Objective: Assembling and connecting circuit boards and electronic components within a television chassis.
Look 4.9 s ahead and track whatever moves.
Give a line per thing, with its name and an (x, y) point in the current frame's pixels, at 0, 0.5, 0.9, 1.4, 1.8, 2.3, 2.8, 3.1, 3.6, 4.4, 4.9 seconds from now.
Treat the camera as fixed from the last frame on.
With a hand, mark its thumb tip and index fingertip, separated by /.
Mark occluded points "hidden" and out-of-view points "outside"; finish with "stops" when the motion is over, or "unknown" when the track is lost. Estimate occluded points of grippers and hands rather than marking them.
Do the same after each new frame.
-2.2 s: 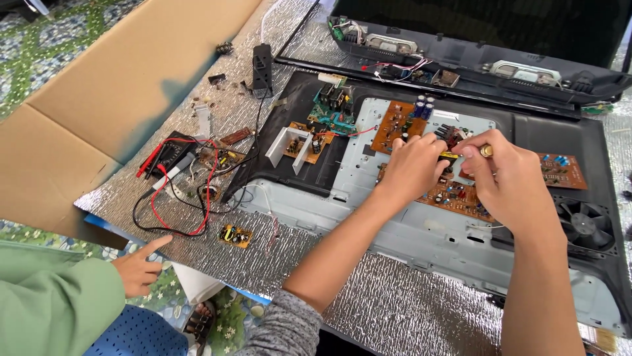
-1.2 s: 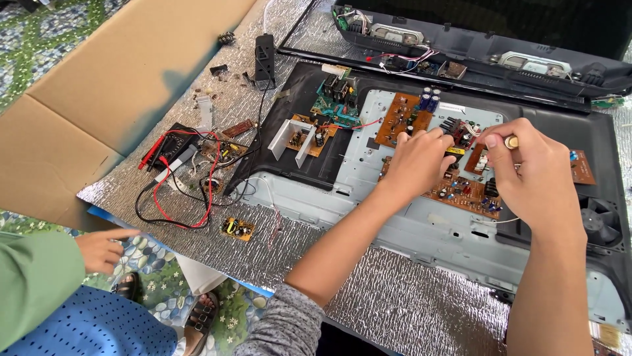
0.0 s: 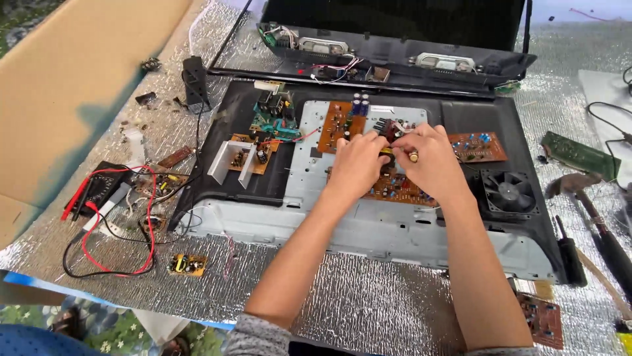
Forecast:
left hand: (384, 158)/(384, 149) (384, 161)/(384, 151) (379, 159)/(385, 153) (387, 162)/(388, 150) (387, 156)/(389, 154) (384, 156)/(388, 154) (378, 158)/(387, 148) (377, 155)/(385, 145) (377, 155)/(384, 149) (376, 156)/(379, 158) (387, 143)/(387, 152)
right hand: (397, 151)/(396, 150) (394, 151)/(398, 151) (397, 155)/(401, 154) (401, 161)/(401, 155) (400, 163)/(402, 158) (399, 165)/(402, 159) stops

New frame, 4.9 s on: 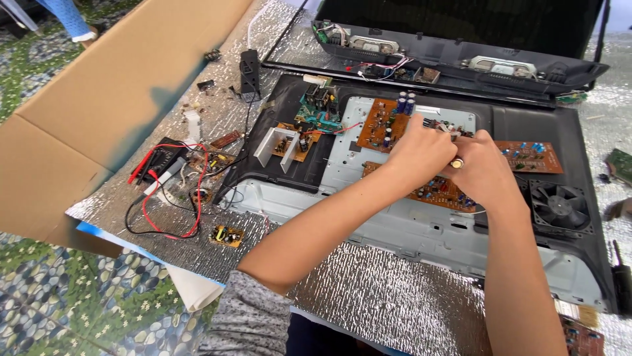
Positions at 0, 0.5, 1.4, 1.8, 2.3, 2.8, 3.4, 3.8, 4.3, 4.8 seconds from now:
left hand: (434, 145)/(434, 154) (438, 147)/(439, 155) (434, 145)/(433, 147) (435, 145)/(436, 150) (434, 159)/(437, 154) (432, 157)/(437, 155) (431, 158)/(439, 157) (430, 159)/(436, 158) (440, 143)/(439, 150) (439, 154)/(437, 150)
right hand: (440, 170)/(450, 160) (443, 164)/(462, 171) (446, 165)/(454, 165) (446, 166)/(454, 167) (443, 166)/(455, 170) (441, 167)/(448, 165) (442, 170)/(450, 167) (443, 169)/(448, 161) (444, 168)/(460, 168) (449, 167)/(455, 168)

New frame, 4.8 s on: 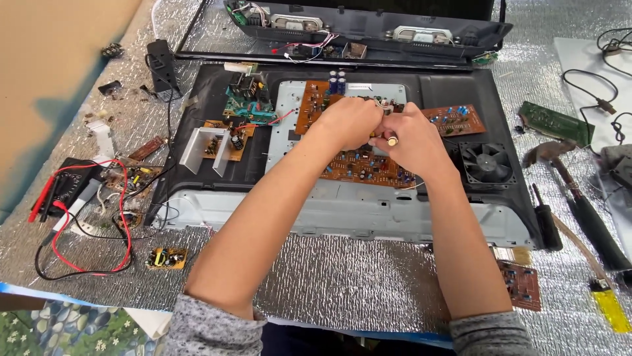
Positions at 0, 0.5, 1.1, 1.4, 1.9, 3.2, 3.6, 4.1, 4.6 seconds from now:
left hand: (365, 130)/(363, 127) (363, 128)/(361, 128) (365, 129)/(366, 129) (366, 135)/(366, 133) (363, 127)/(361, 130) (364, 127)/(363, 127) (367, 138)/(367, 133) (366, 135)/(355, 134) (360, 115)/(352, 120)

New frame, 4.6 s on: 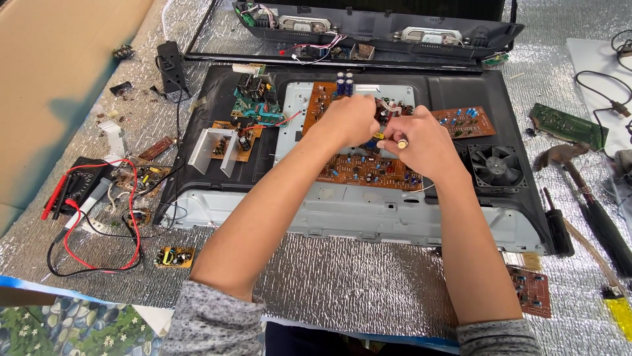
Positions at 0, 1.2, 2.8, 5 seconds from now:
gold-capped tester screwdriver: (402, 143) (420, 137) (444, 126) (428, 128)
left hand: (371, 117)/(362, 122) (380, 111)/(383, 123) unknown
right hand: (387, 146)/(389, 142) (398, 126)/(394, 119) (417, 102)/(412, 105) (402, 111)/(401, 111)

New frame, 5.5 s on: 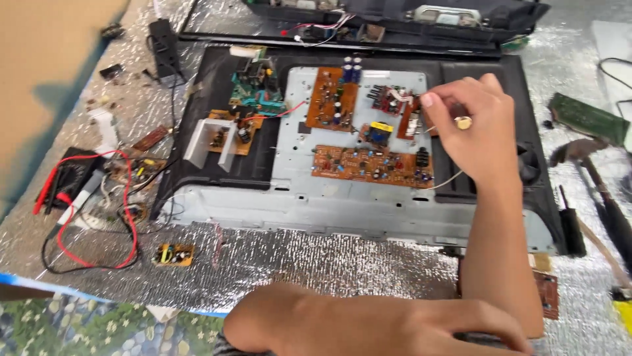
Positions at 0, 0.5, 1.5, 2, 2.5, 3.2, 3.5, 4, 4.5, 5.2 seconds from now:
gold-capped tester screwdriver: (461, 124) (476, 114) (448, 92) (413, 108) (394, 131) (395, 127) (394, 124) (435, 101) (420, 111) (421, 110)
right hand: (428, 99)/(428, 101) (446, 94)/(444, 91) (426, 95)/(427, 92) (401, 111)/(401, 108) (394, 128)/(390, 127) (397, 126)/(386, 130) (395, 125)/(385, 123) (420, 101)/(414, 99) (407, 106)/(403, 111) (408, 107)/(406, 110)

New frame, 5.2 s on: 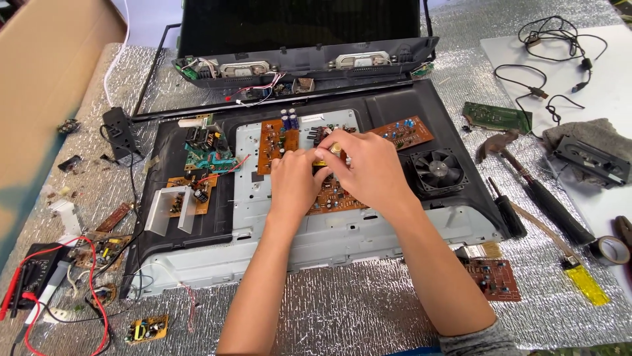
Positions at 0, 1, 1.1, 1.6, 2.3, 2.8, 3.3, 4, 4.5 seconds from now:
gold-capped tester screwdriver: (335, 149) (336, 161) (335, 163) (340, 166) (338, 165) (338, 163) (337, 162) (331, 165) (331, 163)
right hand: (324, 150)/(323, 152) (332, 160)/(326, 158) (335, 163)/(327, 162) (340, 168)/(329, 160) (336, 169)/(330, 165) (333, 168)/(329, 163) stops

